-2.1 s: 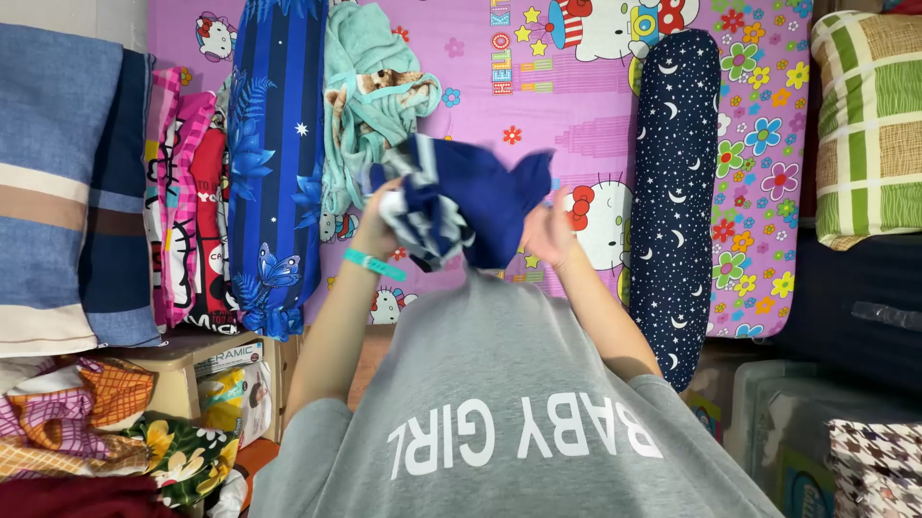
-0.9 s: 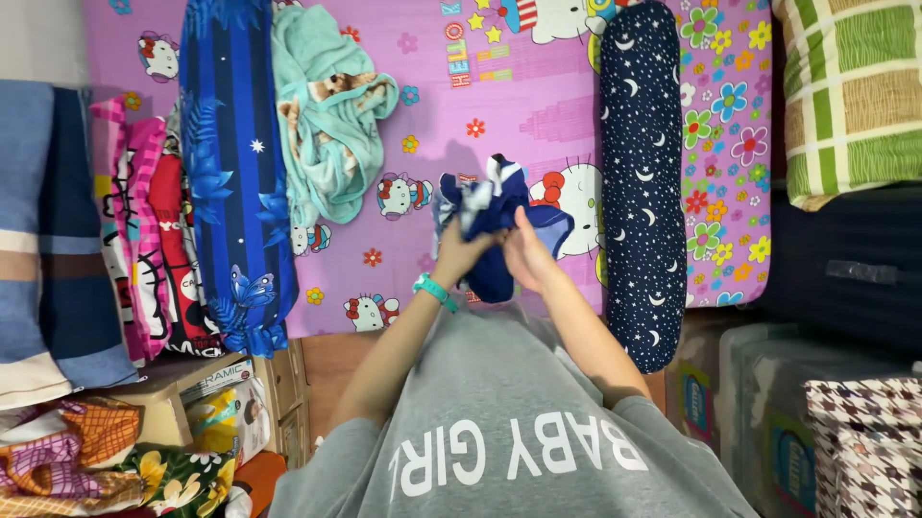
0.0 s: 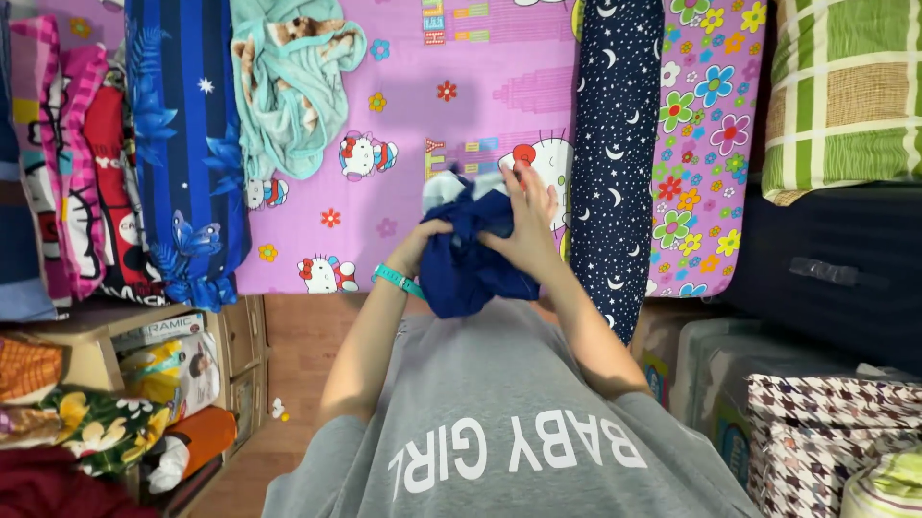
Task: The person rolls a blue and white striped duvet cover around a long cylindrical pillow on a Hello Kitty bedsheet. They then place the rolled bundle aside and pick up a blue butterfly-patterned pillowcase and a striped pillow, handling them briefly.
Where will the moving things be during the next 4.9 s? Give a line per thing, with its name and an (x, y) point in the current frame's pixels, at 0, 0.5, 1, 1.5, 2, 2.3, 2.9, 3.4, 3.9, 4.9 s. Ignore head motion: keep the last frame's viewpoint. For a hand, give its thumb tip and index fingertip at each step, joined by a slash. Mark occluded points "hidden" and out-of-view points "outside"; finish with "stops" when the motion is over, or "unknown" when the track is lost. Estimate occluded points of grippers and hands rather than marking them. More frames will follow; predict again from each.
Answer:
blue and white striped bolster cover: (473, 248) (451, 236) (436, 306) (478, 272) (598, 227) (606, 222) (596, 191) (573, 196) (534, 181) (541, 173)
left hand: (447, 226)/(465, 221) (455, 230)/(436, 215) (431, 302)/(432, 276) (461, 276)/(463, 243) (589, 239)/(580, 204) (594, 217)/(591, 192) (569, 195)/(575, 175) (561, 181)/(567, 167) (524, 164)/(533, 157) (548, 189)/(549, 176)
right hand: (488, 237)/(509, 179) (485, 246)/(486, 210) (464, 299)/(465, 264) (511, 279)/(530, 235) (623, 201)/(627, 169) (625, 210)/(627, 191) (621, 197)/(612, 164) (607, 198)/(616, 165) (570, 219)/(594, 155) (551, 237)/(578, 173)

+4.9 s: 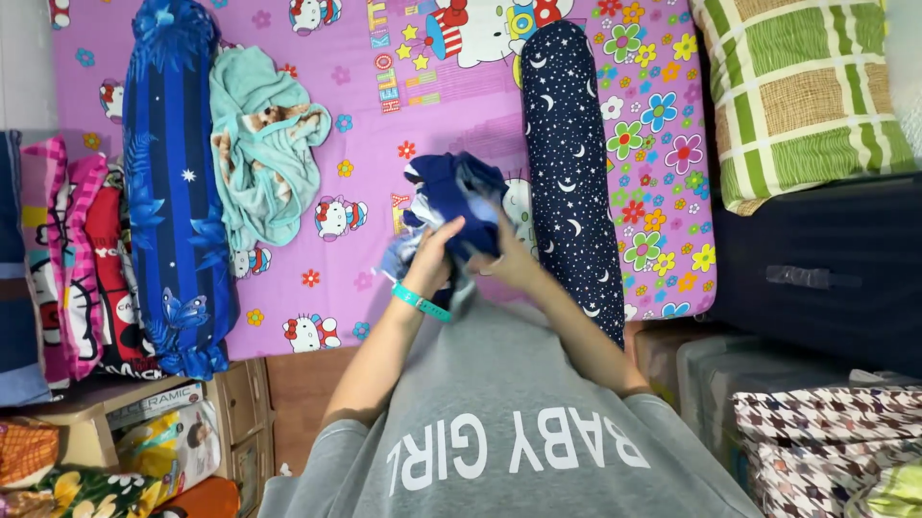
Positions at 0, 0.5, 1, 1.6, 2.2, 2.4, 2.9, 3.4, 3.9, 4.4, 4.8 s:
blue and white striped bolster cover: (454, 209) (464, 232) (468, 253) (472, 255) (498, 250) (492, 245) (393, 218) (290, 258) (283, 247) (284, 296) (261, 279)
navy moon and star bolster pillow: (569, 180) (569, 180) (569, 180) (574, 178) (552, 177) (544, 157) (557, 110) (461, 137) (448, 138) (419, 144) (399, 136)
left hand: (460, 222)/(465, 209) (493, 258)/(492, 235) (483, 260)/(481, 252) (461, 245)/(466, 250) (484, 237)/(485, 239) (470, 232)/(477, 228) (370, 239)/(386, 219) (248, 261)/(257, 225) (256, 247)/(270, 225) (267, 296)/(277, 287) (237, 267)/(265, 261)
right hand: (472, 265)/(488, 204) (528, 213)/(501, 233) (514, 199)/(524, 172) (581, 315)/(635, 286) (581, 270)/(586, 252) (569, 228)/(570, 211) (550, 161)/(548, 144) (433, 191)/(429, 181) (416, 198)/(404, 194) (369, 210)/(367, 199) (343, 196)/(341, 188)

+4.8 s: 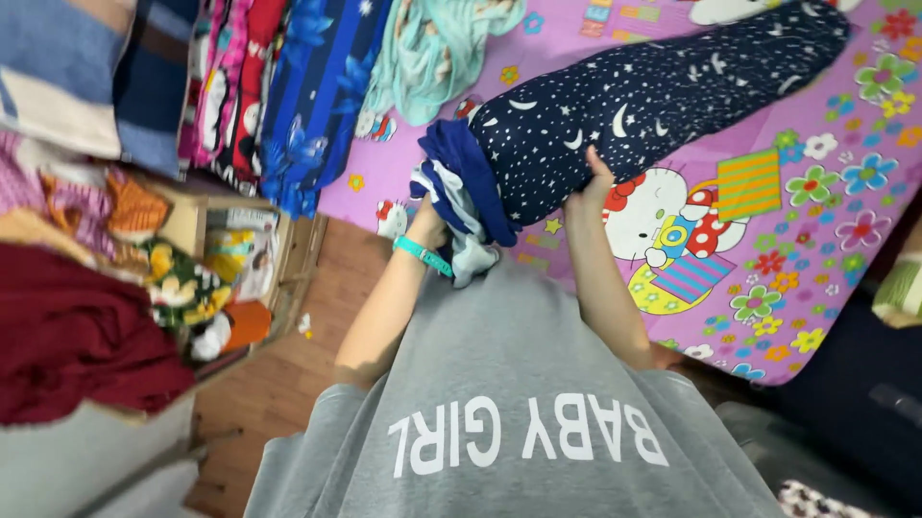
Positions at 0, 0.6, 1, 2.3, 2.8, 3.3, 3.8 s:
blue and white striped bolster cover: (461, 194) (488, 185) (499, 186) (539, 164) (525, 181) (506, 179) (517, 211)
navy moon and star bolster pillow: (641, 108) (628, 135) (634, 129) (653, 116) (650, 122) (640, 123) (635, 133)
left hand: (448, 171)/(471, 177) (479, 154)/(491, 156) (491, 174)/(495, 165) (525, 166)/(526, 149) (533, 190)/(533, 173) (517, 206)/(518, 203) (504, 242)/(507, 236)
right hand: (589, 150)/(581, 139) (583, 179)/(592, 184) (551, 235)/(553, 226) (643, 200)/(631, 194) (625, 172)/(648, 157) (562, 189)/(559, 187) (562, 165)/(563, 160)

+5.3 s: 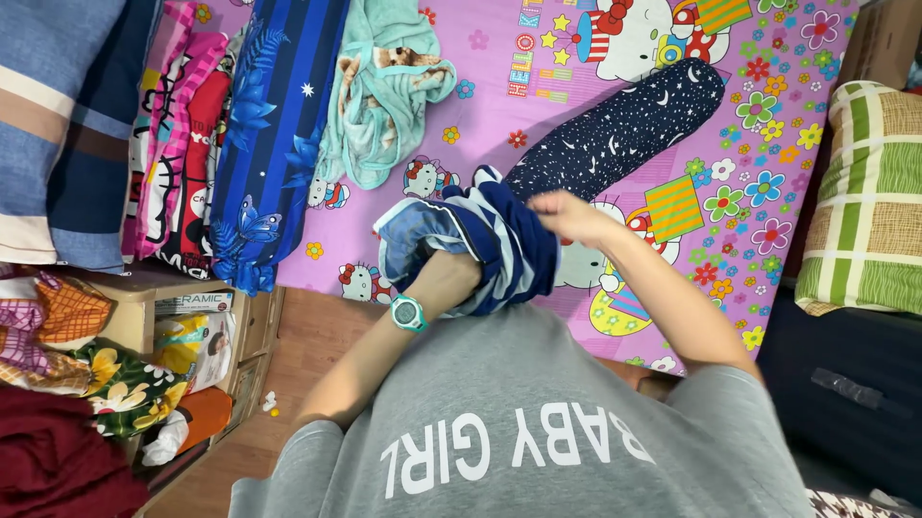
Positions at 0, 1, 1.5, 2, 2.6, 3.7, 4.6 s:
blue and white striped bolster cover: (473, 242) (477, 212) (493, 204) (514, 204) (508, 218) (497, 232) (491, 224)
navy moon and star bolster pillow: (569, 165) (572, 166) (582, 153) (611, 149) (601, 151) (577, 169) (586, 166)
left hand: (468, 276)/(469, 269) (482, 226)/(481, 217) (476, 217)/(474, 213) (486, 226)/(485, 220) (484, 248)/(484, 246) (463, 257)/(461, 257) (459, 248)/(462, 243)
right hand: (530, 224)/(515, 218) (517, 192)/(510, 187) (556, 247)/(559, 231) (609, 218)/(604, 214) (569, 238)/(573, 226) (578, 155)/(586, 163) (599, 206)/(608, 193)

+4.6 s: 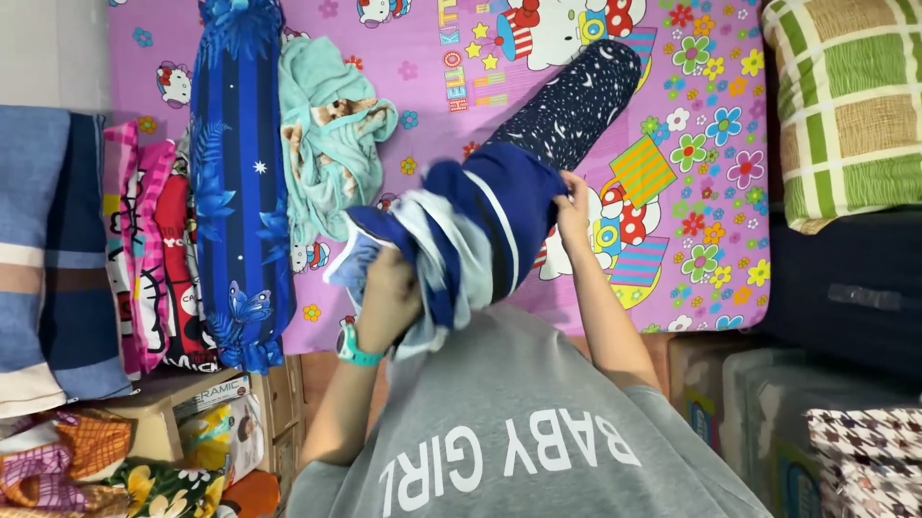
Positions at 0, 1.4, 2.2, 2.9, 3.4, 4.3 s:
blue and white striped bolster cover: (454, 242) (426, 254) (402, 255) (431, 280) (391, 237) (415, 251)
navy moon and star bolster pillow: (519, 165) (495, 173) (471, 166) (471, 211) (454, 181) (468, 188)
left hand: (423, 278)/(424, 272) (404, 260)/(406, 258) (403, 248)/(408, 258) (452, 314)/(443, 304) (332, 252)/(336, 251) (383, 261)/(390, 260)
right hand: (554, 192)/(559, 177) (457, 273)/(426, 251) (455, 217)/(450, 197) (480, 154)/(503, 155) (484, 199)/(491, 192) (471, 199)/(472, 190)

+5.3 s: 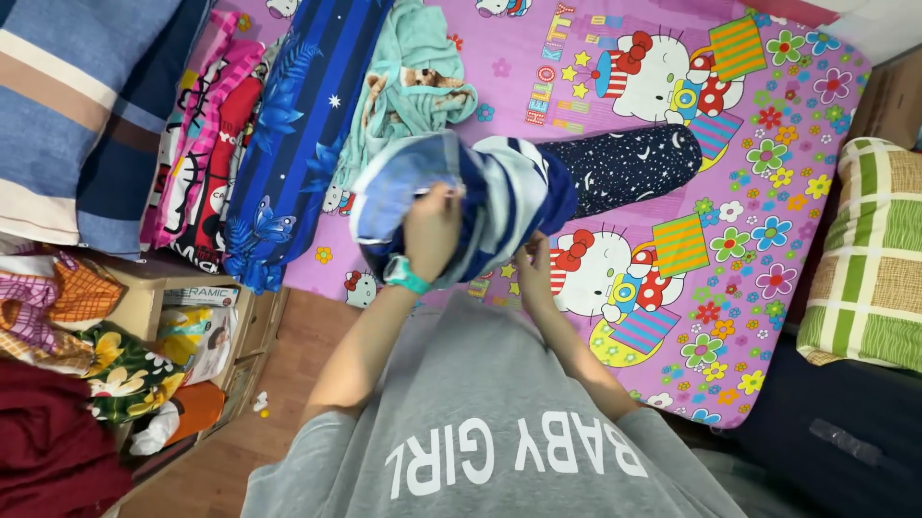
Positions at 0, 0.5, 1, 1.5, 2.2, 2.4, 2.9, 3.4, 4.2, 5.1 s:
blue and white striped bolster cover: (461, 204) (508, 236) (526, 242) (475, 241) (490, 259) (489, 259) (499, 262) (478, 258) stops
navy moon and star bolster pillow: (545, 184) (558, 192) (567, 195) (548, 201) (551, 203) (546, 206) (559, 209) (555, 201) stops
left hand: (457, 194)/(451, 201) (546, 234)/(537, 219) (571, 252)/(552, 244) (479, 257)/(460, 258) (511, 312)/(497, 300) (511, 312)/(500, 302) (523, 314)/(520, 304) (489, 283)/(477, 281) (493, 276)/(479, 275) (469, 252)/(462, 262)
right hand: (521, 242)/(527, 232) (562, 235)/(551, 229) (550, 238)/(545, 214) (577, 222)/(586, 214) (544, 200)/(542, 206) (542, 197)/(543, 206) (575, 178)/(580, 183) (517, 233)/(519, 233) (506, 216)/(511, 218) (536, 178)/(543, 186)

